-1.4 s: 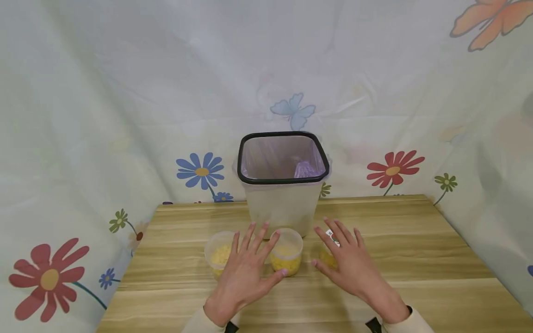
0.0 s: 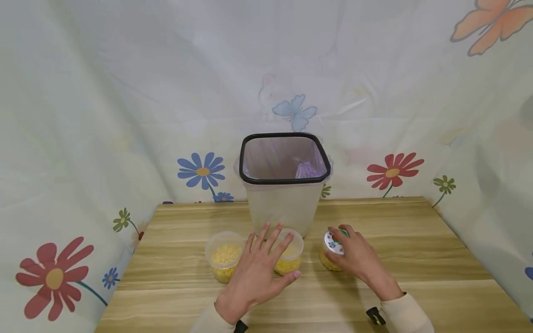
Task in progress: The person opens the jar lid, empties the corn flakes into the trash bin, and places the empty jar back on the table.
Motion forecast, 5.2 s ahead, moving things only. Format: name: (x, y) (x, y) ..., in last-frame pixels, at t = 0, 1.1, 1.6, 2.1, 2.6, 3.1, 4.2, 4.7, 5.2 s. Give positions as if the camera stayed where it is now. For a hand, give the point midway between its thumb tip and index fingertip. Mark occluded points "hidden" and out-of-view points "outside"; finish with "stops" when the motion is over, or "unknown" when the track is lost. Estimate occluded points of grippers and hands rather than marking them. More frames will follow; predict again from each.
clear jar of yellow corn flakes: (331, 256) (328, 235) (320, 230) (303, 233) (294, 239) (287, 244) (283, 247) stops
round jar lid with colorful label: (338, 240) (343, 232) (339, 229) (325, 231) (312, 237) (302, 241) (297, 243) stops
left hand: (300, 249) (297, 245) (299, 242) (298, 241) (298, 240) (295, 239) (293, 242) stops
right hand: (329, 238) (331, 229) (330, 223) (316, 224) (302, 230) (293, 236) (292, 233) (291, 238) (291, 241)

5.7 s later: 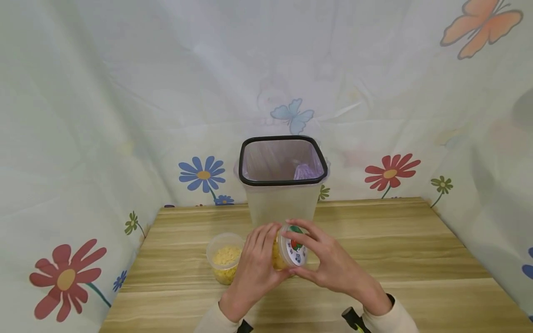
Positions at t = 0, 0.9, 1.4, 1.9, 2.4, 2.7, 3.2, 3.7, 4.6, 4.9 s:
right hand: (290, 249) (292, 231) (288, 239) (288, 249) (288, 252) (290, 241) (292, 232) (287, 240) (287, 251) (287, 235)

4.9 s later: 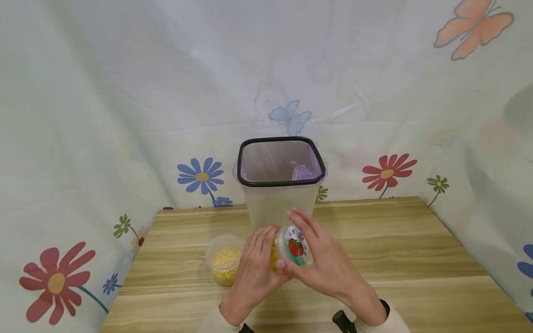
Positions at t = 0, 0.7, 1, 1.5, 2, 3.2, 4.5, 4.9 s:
round jar lid with colorful label: (294, 246) (294, 248) (293, 249) (295, 247) (296, 245) (305, 242) (337, 232) (341, 235)
right hand: (286, 235) (286, 244) (287, 250) (287, 245) (286, 236) (296, 239) (328, 226) (334, 230)

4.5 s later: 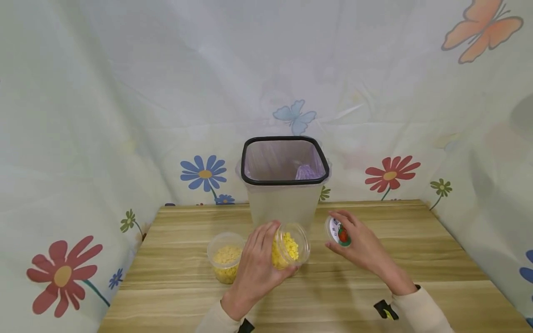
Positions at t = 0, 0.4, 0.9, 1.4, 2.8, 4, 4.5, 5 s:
clear jar of yellow corn flakes: (285, 247) (285, 247) (284, 246) (279, 247) (274, 251) (270, 244) (264, 236) (253, 223)
round jar lid with colorful label: (339, 232) (343, 236) (346, 244) (345, 249) (348, 254) stops
left hand: (293, 242) (292, 242) (292, 243) (288, 242) (283, 245) (278, 238) (272, 230) (261, 217)
right hand: (331, 227) (336, 230) (339, 238) (339, 244) (339, 247) (326, 234) (323, 226) (320, 217)

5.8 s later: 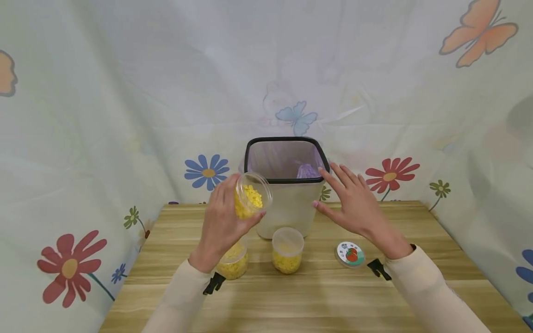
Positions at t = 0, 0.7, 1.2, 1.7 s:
clear jar of yellow corn flakes: (249, 198) (245, 181) (243, 171) (243, 168)
left hand: (257, 194) (252, 177) (250, 168) (250, 164)
right hand: (320, 187) (319, 170) (319, 156) (321, 154)

